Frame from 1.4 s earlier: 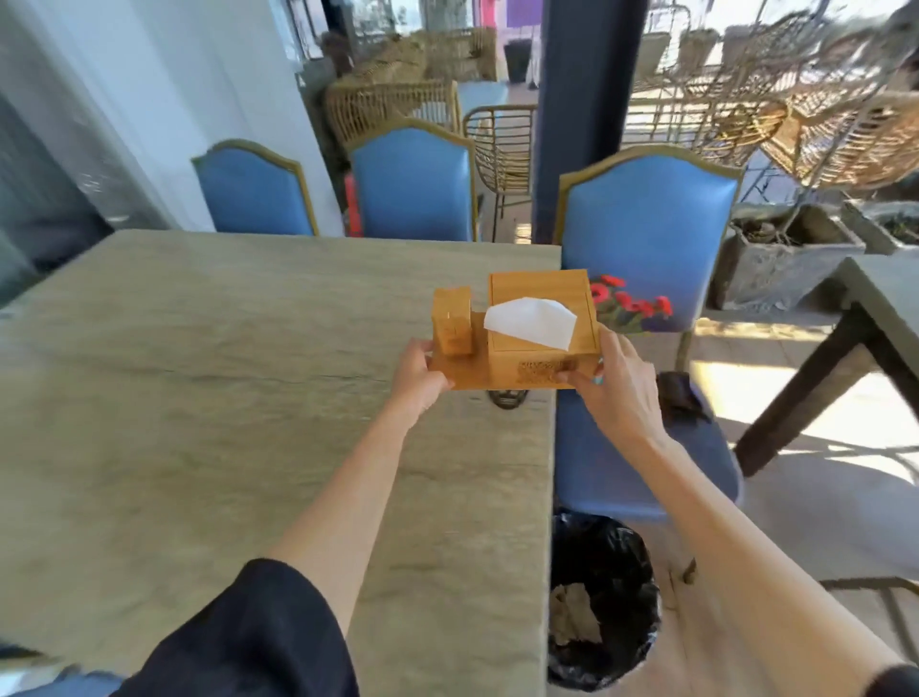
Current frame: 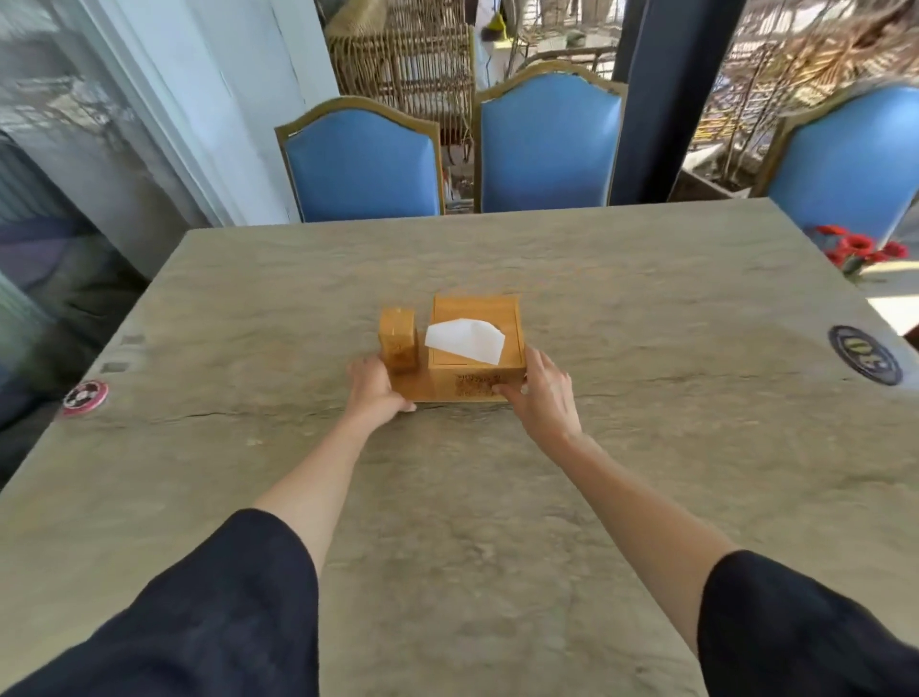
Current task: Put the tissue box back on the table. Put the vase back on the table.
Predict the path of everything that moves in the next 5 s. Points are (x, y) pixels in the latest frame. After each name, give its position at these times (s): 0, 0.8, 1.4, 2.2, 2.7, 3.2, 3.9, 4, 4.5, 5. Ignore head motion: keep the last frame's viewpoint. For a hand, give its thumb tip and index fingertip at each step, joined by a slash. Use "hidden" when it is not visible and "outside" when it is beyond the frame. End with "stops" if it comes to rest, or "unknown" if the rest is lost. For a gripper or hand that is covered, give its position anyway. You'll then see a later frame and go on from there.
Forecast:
wooden tissue box: (459, 355) (414, 359) stops
blue vase with red flowers: (854, 264) (854, 264) (854, 264) (854, 264) (854, 264) (854, 264) (854, 264) (854, 264) (873, 300) outside
left hand: (424, 411)/(392, 376) (383, 408)/(352, 387) (398, 411)/(348, 389) outside outside outside (815, 349)/(774, 320) (810, 351)/(766, 322) (822, 337)/(789, 320) outside
right hand: (497, 384)/(517, 357) (447, 387)/(469, 354) (460, 392)/(488, 357) outside outside outside (829, 332)/(828, 300) (816, 329)/(817, 296) (837, 308)/(831, 308) outside

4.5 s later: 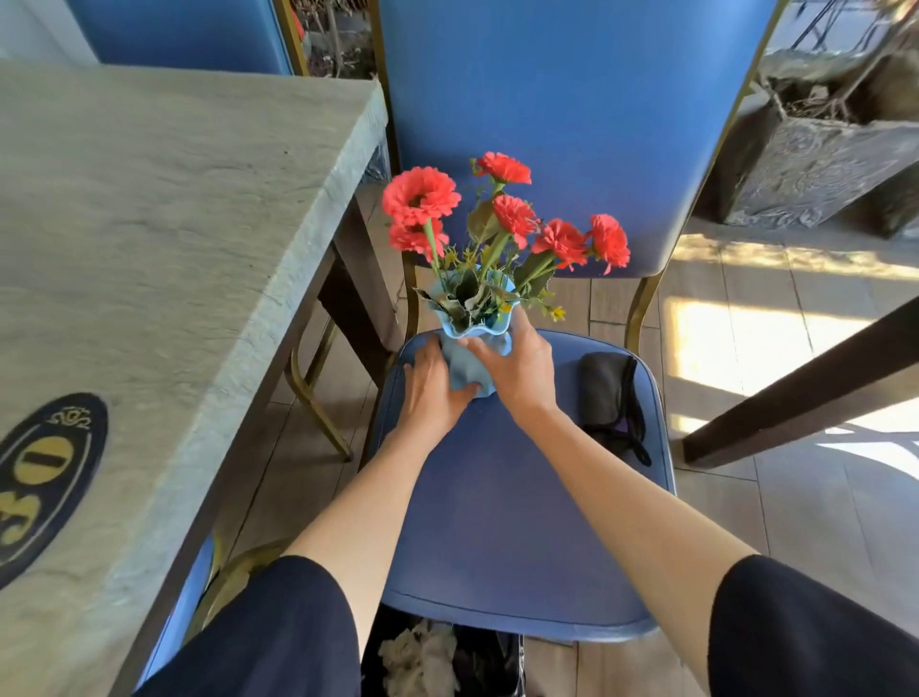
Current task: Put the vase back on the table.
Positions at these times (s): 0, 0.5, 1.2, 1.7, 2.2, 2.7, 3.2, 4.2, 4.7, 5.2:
blue vase with red flowers: (475, 335) (367, 406) hidden hidden outside outside outside outside outside outside
left hand: (480, 378)/(445, 335) (453, 472)/(391, 368) unknown
right hand: (461, 333)/(494, 330) (388, 365)/(487, 354) unknown

